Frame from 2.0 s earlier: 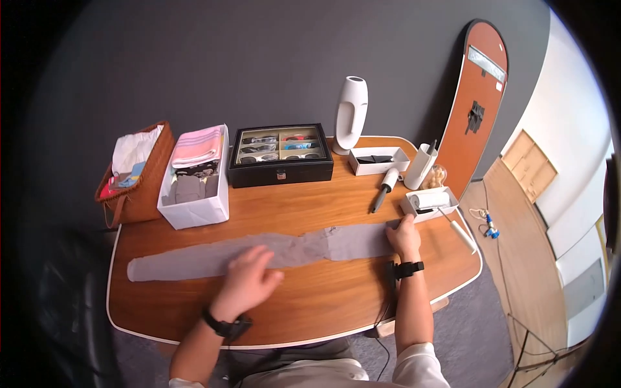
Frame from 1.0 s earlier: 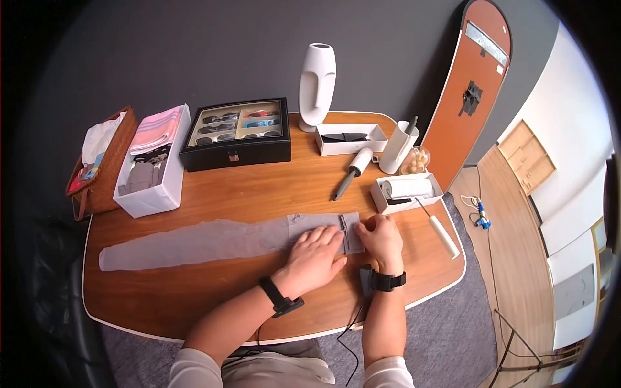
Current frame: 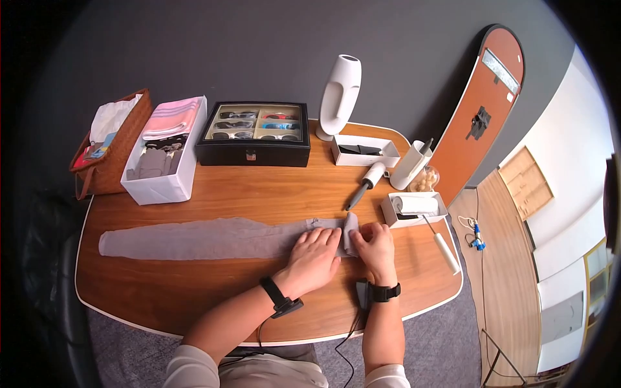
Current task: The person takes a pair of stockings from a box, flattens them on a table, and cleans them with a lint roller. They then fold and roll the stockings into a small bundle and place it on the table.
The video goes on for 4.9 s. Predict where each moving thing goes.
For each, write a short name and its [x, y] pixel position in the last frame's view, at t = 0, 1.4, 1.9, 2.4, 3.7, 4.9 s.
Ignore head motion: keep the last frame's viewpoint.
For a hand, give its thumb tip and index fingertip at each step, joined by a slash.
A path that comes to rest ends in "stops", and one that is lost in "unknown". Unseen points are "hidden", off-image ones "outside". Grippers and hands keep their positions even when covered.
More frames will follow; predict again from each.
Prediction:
grey sheer stockings: [233, 239] [224, 240] [219, 240] [217, 239] [206, 241] [200, 241]
left hand: [337, 257]/[337, 237] [311, 254]/[315, 229] [313, 265]/[315, 241] [305, 258]/[303, 235] [296, 263]/[297, 241] [271, 266]/[282, 241]
right hand: [356, 233]/[364, 231] [343, 234]/[343, 219] [331, 241]/[342, 239] [323, 242]/[327, 235] [306, 236]/[314, 236] [299, 239]/[296, 239]

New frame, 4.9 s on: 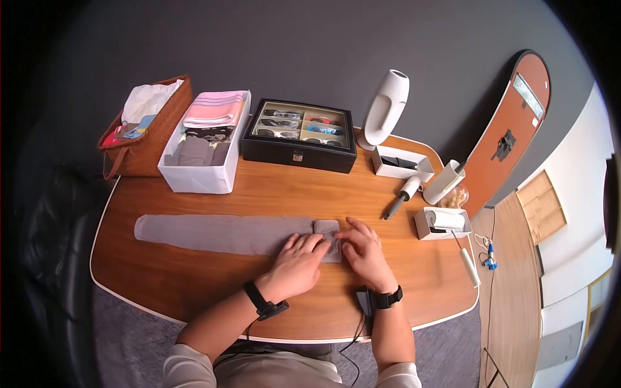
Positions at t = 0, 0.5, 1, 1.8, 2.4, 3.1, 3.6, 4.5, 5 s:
grey sheer stockings: [244, 236] [243, 234] [252, 233] [249, 234] [250, 232] [236, 230] [236, 228] [226, 231] [233, 231]
left hand: [315, 267]/[327, 244] [305, 264]/[317, 242] [314, 261]/[317, 236] [308, 268]/[306, 241] [318, 266]/[318, 241] [285, 257]/[285, 232] [293, 239]/[290, 217] [268, 239]/[269, 215] [287, 246]/[282, 215]
right hand: [345, 243]/[342, 243] [336, 242]/[347, 245] [344, 239]/[355, 241] [334, 238]/[337, 229] [327, 242]/[339, 241] [299, 270]/[301, 240] [307, 255]/[316, 230] [304, 266]/[302, 234] [297, 274]/[297, 244]

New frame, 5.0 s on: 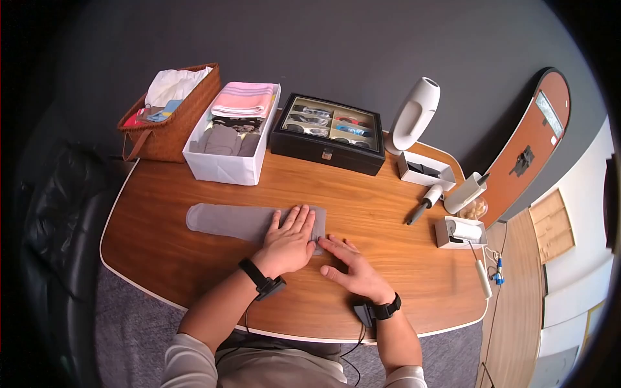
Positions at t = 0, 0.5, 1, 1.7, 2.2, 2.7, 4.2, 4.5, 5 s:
grey sheer stockings: [258, 224] [249, 224] [253, 218] [259, 221] [263, 222] [268, 223] [283, 224] [275, 225] [267, 227]
left hand: [311, 244]/[308, 212] [300, 250]/[297, 219] [289, 243]/[294, 231] [253, 220]/[252, 218] [254, 226]/[253, 219] [262, 224]/[261, 219] [283, 248]/[291, 236] [286, 249]/[292, 237] [255, 210]/[255, 206]
right hand: [322, 272]/[323, 242] [332, 247]/[336, 229] [311, 235]/[317, 215] [297, 243]/[284, 223] [280, 238]/[274, 215] [279, 229]/[280, 205] [340, 233]/[338, 228] [332, 231]/[327, 224] [317, 243]/[307, 215]

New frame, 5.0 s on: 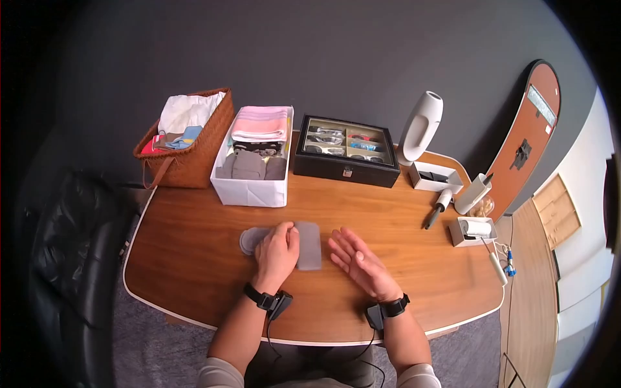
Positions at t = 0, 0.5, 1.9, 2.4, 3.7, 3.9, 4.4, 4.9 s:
grey sheer stockings: [305, 244] [302, 241] [318, 247] [304, 248] [316, 247] [317, 245] [318, 252] [315, 251]
left hand: [293, 230]/[291, 226] [297, 239]/[290, 237] [306, 254]/[306, 238] [297, 243]/[293, 238] [298, 256]/[302, 249] [299, 260]/[302, 253] [306, 266]/[309, 255] [303, 270]/[307, 262]
right hand: [359, 253]/[343, 230] [344, 253]/[336, 238] [344, 264]/[337, 243] [328, 281]/[315, 250] [318, 280]/[312, 256] [320, 278]/[317, 256] [331, 265]/[321, 247] [325, 265]/[316, 243]

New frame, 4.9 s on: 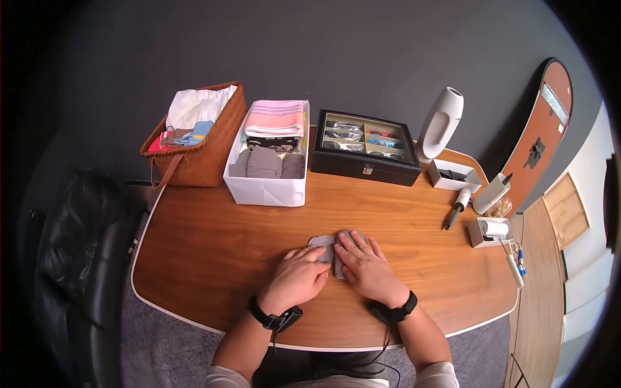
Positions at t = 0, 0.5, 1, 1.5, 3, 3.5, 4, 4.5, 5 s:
grey sheer stockings: [337, 254] [341, 256] [346, 255] [314, 251] [332, 267] [333, 276] [337, 281] [350, 267] [349, 275]
left hand: [324, 274]/[328, 265] [326, 274]/[329, 265] [331, 266]/[334, 252] [300, 238]/[302, 231] [331, 268]/[323, 253] [340, 262]/[342, 248] [341, 256]/[345, 240] [332, 254]/[345, 259] [334, 259]/[339, 255]
right hand: [347, 269]/[338, 245] [348, 264]/[345, 240] [363, 253]/[367, 241] [346, 274]/[342, 246] [360, 252]/[359, 235] [344, 268]/[343, 247] [337, 273]/[338, 251] [361, 255]/[361, 236] [360, 266]/[356, 238]

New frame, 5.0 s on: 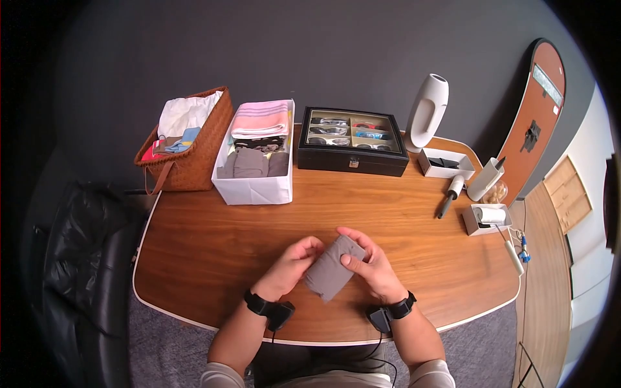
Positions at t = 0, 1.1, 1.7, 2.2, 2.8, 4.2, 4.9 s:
grey sheer stockings: [334, 268] [329, 262] [332, 261] [328, 256] [319, 251] [243, 215] [198, 216]
left hand: [320, 253]/[325, 249] [328, 264]/[330, 258] [324, 259]/[328, 248] [318, 251]/[319, 242] [310, 247]/[311, 238] [249, 226]/[241, 209] [225, 227]/[206, 216]
right hand: [341, 258]/[339, 231] [348, 241]/[349, 238] [340, 248]/[342, 239] [349, 239]/[351, 232] [336, 253]/[341, 238] [349, 243]/[352, 234] [348, 245]/[352, 235]

